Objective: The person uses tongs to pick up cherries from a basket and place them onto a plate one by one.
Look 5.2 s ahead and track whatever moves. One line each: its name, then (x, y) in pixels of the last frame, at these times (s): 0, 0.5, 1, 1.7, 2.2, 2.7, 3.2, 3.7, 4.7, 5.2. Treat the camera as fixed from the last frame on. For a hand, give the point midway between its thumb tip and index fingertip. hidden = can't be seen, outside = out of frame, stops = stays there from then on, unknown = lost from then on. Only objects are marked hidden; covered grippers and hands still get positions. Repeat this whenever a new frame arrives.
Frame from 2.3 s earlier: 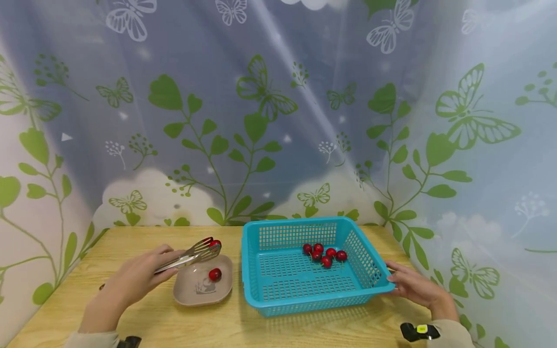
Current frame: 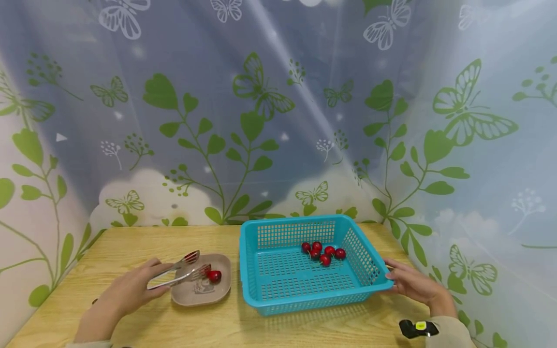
metal tongs: (169, 276) (173, 261) (187, 251) (211, 239) (237, 234) (257, 232) (275, 227) (290, 228) (300, 234) (301, 240)
left hand: (180, 273) (187, 258) (202, 248) (227, 236) (250, 233) (267, 231) (283, 227) (298, 228) (309, 235) (307, 241)

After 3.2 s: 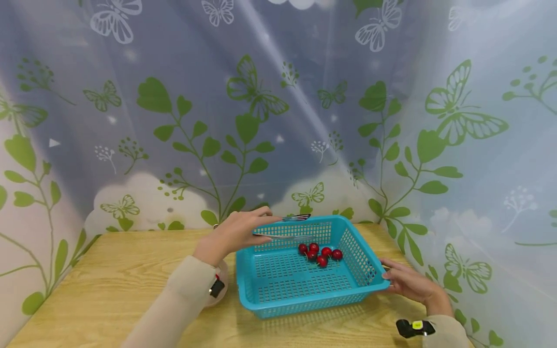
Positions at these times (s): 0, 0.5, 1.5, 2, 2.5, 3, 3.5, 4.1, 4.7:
metal tongs: (271, 229) (286, 229) (297, 235) (297, 241) (296, 249) (298, 248) (300, 235) (289, 225) (263, 223)
red cherry: (322, 261) (322, 261) (322, 261) (322, 261) (322, 261) (325, 257) (332, 241) (324, 226) (302, 219)
left hand: (278, 229) (294, 229) (306, 236) (303, 242) (303, 250) (305, 249) (309, 235) (297, 226) (273, 223)

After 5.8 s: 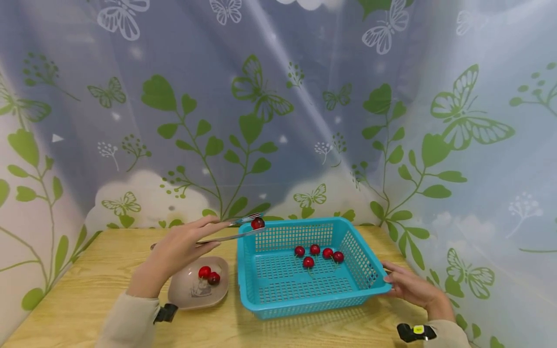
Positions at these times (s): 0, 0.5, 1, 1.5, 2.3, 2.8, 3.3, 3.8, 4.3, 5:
metal tongs: (216, 232) (195, 241) (181, 249) (174, 255) (171, 262) (185, 251) (208, 243) (236, 236) (262, 234) (283, 237)
red cherry: (258, 223) (237, 231) (223, 237) (215, 241) (189, 279) stops
left hand: (228, 233) (209, 241) (195, 248) (187, 252) (182, 260) (195, 249) (220, 242) (249, 237) (273, 236) (289, 236)

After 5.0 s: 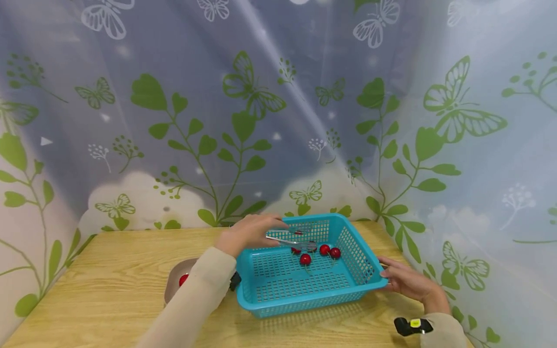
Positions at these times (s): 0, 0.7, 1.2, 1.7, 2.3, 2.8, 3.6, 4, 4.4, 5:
metal tongs: (278, 235) (296, 235) (305, 242) (310, 247) (307, 243) (302, 242) (292, 234) (287, 229) (276, 222) (248, 221)
red cherry: (335, 253) (335, 253) (335, 253) (335, 253) (335, 249) (332, 246) (326, 236) (324, 229) (314, 221) (289, 214)
left hand: (284, 234) (307, 236) (312, 241) (315, 247) (313, 242) (307, 240) (300, 234) (295, 230) (283, 224) (255, 223)

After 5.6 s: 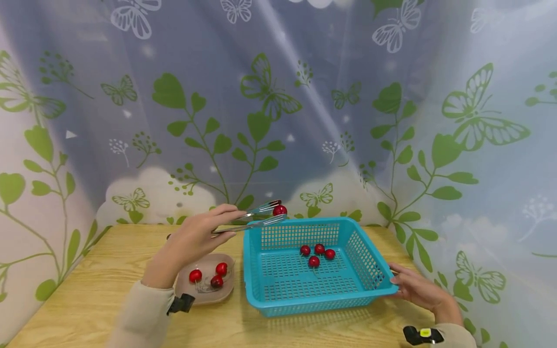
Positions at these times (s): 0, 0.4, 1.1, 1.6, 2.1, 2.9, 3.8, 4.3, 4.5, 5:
metal tongs: (238, 222) (217, 227) (196, 239) (185, 249) (179, 256) (177, 258) (176, 263) (176, 268) stops
red cherry: (279, 212) (259, 214) (238, 225) (228, 233) (219, 240) (217, 243) (215, 250) (215, 257) (209, 261) (201, 267)
left hand: (245, 223) (223, 228) (204, 240) (194, 248) (187, 254) (188, 255) (188, 261) stops

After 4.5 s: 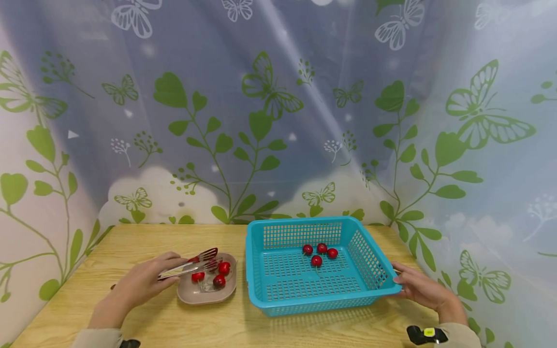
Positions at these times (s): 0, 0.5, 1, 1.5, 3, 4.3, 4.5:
metal tongs: (176, 269) (177, 267) (177, 264) (184, 257) (249, 229) (293, 226) (298, 226)
left hand: (189, 265) (190, 263) (190, 262) (195, 254) (259, 228) (303, 227) (308, 227)

